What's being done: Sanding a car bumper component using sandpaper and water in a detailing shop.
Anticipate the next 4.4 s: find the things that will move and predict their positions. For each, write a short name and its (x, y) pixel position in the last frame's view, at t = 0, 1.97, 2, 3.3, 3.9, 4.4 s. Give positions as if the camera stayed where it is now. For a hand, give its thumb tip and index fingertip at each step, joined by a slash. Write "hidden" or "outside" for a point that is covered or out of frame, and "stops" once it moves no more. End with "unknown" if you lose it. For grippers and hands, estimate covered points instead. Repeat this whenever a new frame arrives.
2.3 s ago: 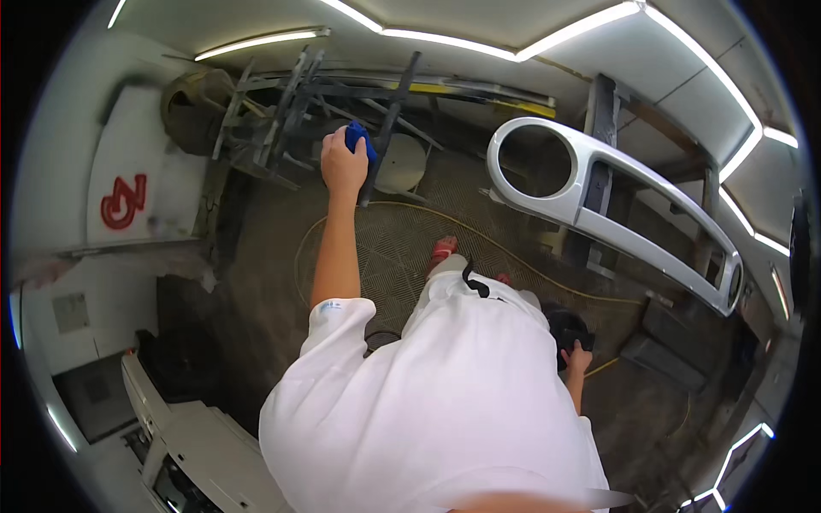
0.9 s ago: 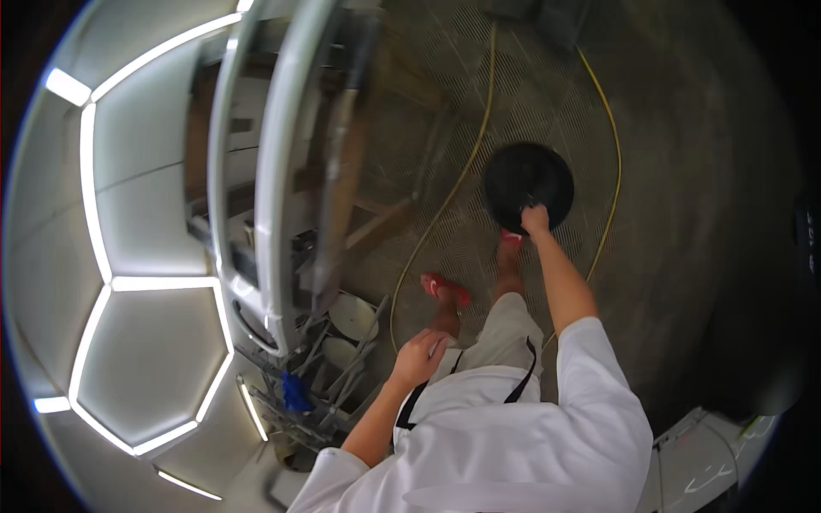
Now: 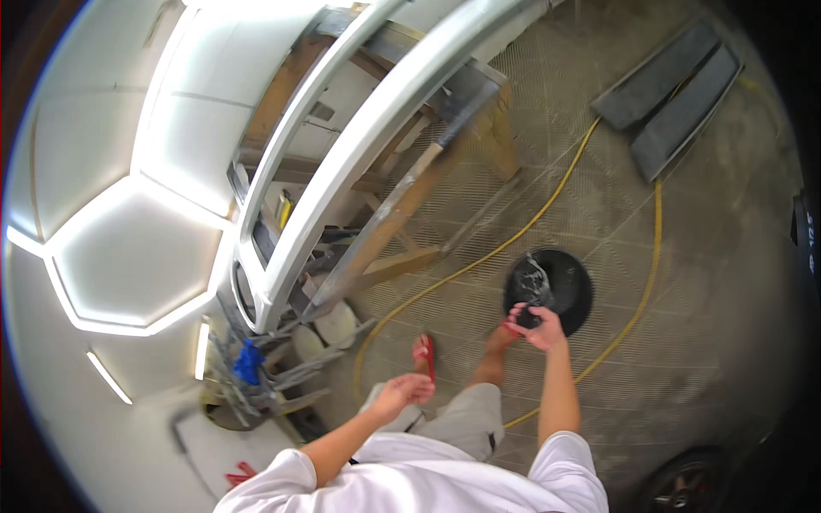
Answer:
black sandpaper sheet: (529, 317) (381, 138) (379, 145) (402, 134) (471, 31) (440, 63)
left hand: (418, 379)/(428, 380) (321, 275)/(301, 249) (321, 275)/(300, 248) (356, 210)/(344, 169) (354, 209)/(341, 167) (348, 214)/(337, 172)
right hand: (534, 308)/(519, 306) (373, 212)/(353, 161) (376, 203)/(360, 150) (398, 141)/(413, 91) (453, 41)/(485, 6) (428, 77)/(466, 39)

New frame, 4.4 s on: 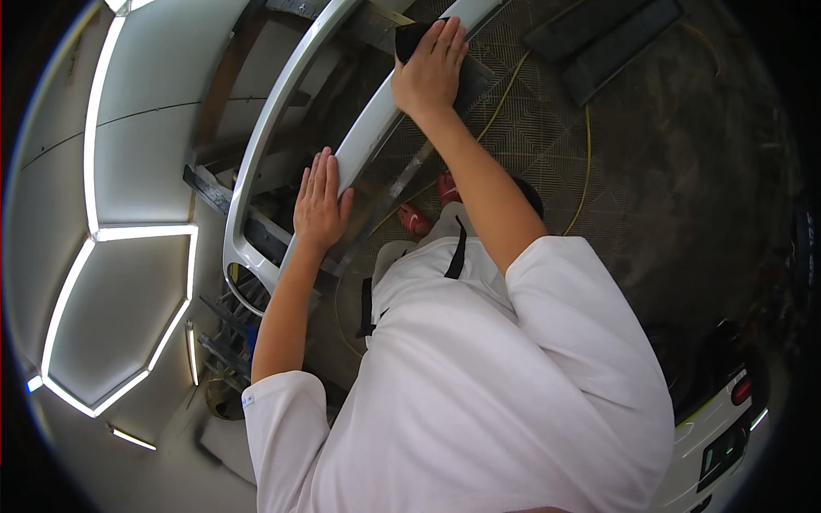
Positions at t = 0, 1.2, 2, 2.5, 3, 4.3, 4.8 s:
black sandpaper sheet: (418, 42) (404, 64) (383, 92) (370, 111) (376, 118) (368, 143) (362, 163)
right hand: (406, 55)/(445, 21) (396, 64)/(434, 30) (356, 94)/(395, 70) (352, 111)/(395, 75) (362, 116)/(395, 70) (365, 142)/(380, 93) (361, 165)/(365, 115)

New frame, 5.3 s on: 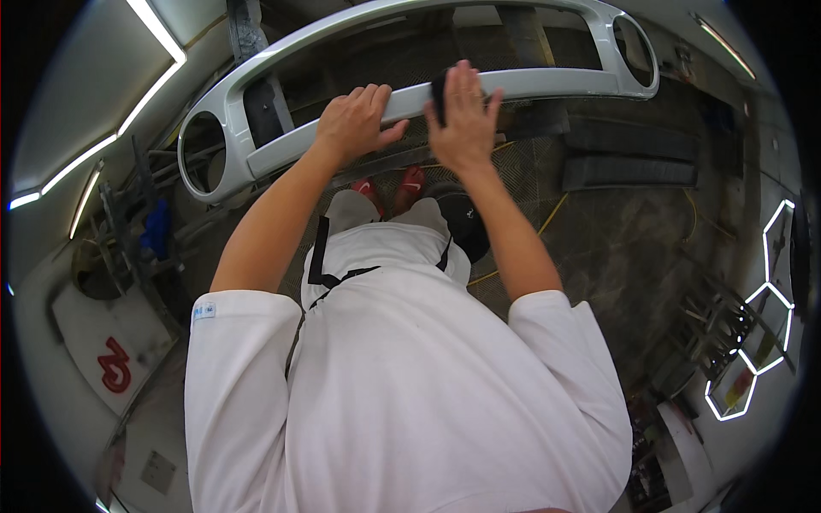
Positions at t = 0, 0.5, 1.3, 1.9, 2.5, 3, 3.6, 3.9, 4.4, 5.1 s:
black sandpaper sheet: (450, 95) (540, 81) (602, 80) (600, 83) (579, 80) (593, 79) (592, 79) (592, 79) (592, 79) (523, 86)
right hand: (447, 95)/(480, 64) (512, 84)/(545, 66) (581, 67)/(610, 79) (588, 69)/(611, 91) (574, 67)/(607, 89) (574, 66)/(605, 83) (571, 61)/(604, 68) (579, 65)/(610, 71) (567, 69)/(602, 73) (514, 80)/(557, 71)

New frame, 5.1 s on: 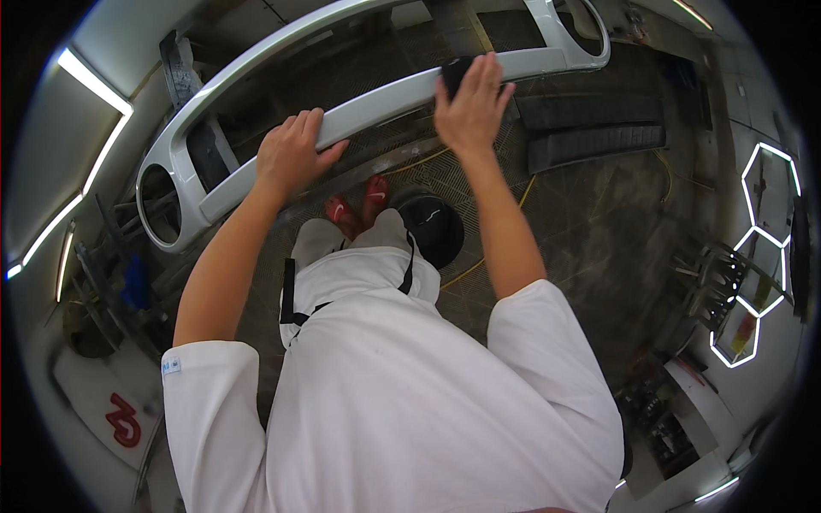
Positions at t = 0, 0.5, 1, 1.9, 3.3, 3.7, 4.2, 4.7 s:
black sandpaper sheet: (464, 77) (555, 53) (528, 66) (399, 121) (257, 183) (300, 167) (266, 180) (324, 143)
left hand: (342, 140)/(319, 114) (346, 140)/(326, 110) (349, 136)/(330, 108) (205, 206)/(194, 193) (196, 186)/(201, 184) (196, 179)/(204, 178) (199, 174)/(206, 174) (200, 185)/(203, 184)
right hand: (454, 73)/(499, 55) (530, 47)/(562, 46) (494, 66)/(525, 52) (408, 145)/(367, 105) (273, 183)/(227, 181) (294, 159)/(251, 177) (275, 162)/(245, 185) (337, 130)/(285, 143)

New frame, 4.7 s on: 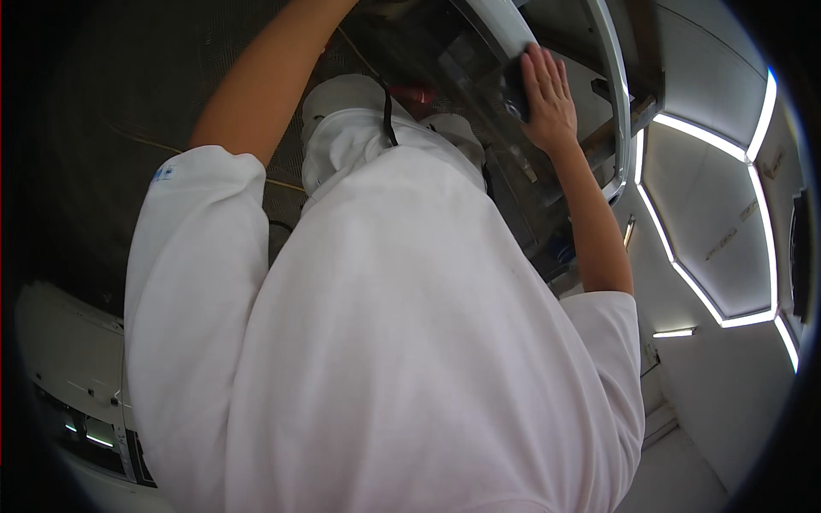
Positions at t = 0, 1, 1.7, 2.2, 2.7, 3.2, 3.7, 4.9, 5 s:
black sandpaper sheet: (523, 87) (525, 66) outside (516, 11) (517, 12) outside (538, 54) (549, 67) outside
left hand: outside (538, 75)/(507, 47) (506, 5)/outside (522, 23)/outside (518, 26)/outside outside (541, 73)/(516, 36) (556, 87)/(535, 49) (523, 5)/outside
right hand: (530, 93)/(524, 50) (555, 124)/(564, 108) (557, 123)/(564, 122) (558, 127)/(564, 125) (560, 129)/(565, 126) (556, 130)/(563, 123) (556, 128)/(564, 121) (569, 125)/(565, 126) (563, 123)/(560, 120)

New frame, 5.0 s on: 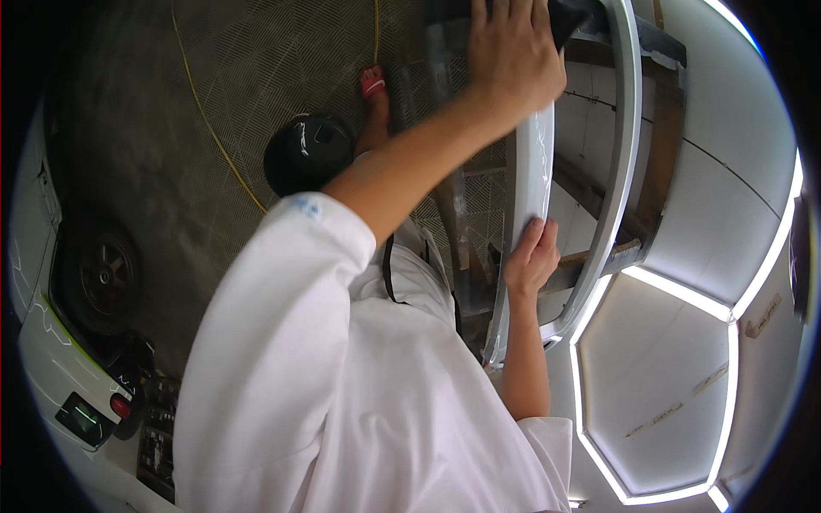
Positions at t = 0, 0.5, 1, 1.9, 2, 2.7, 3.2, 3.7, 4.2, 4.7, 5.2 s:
black sandpaper sheet: (557, 18) (536, 48) (529, 222) (520, 225) (528, 117) (539, 204) (526, 225) (544, 105) (549, 38) (550, 110) (541, 234)
left hand: (559, 56)/outside (546, 80)/(550, 23) (520, 246)/(539, 207) (507, 249)/(526, 197) (539, 155)/(543, 94) (548, 222)/(541, 180) (532, 241)/(522, 201) (553, 131)/(533, 74) (545, 74)/(526, 19) (555, 134)/(533, 75) (533, 244)/(536, 199)
right hand: (537, 217)/(533, 218) (532, 211)/(533, 214) (561, 227)/(552, 215) (535, 263)/(529, 259) (533, 264)/(526, 261) (546, 254)/(533, 257) (551, 255)/(536, 256) (549, 257)/(536, 259) (548, 264)/(534, 263) stops

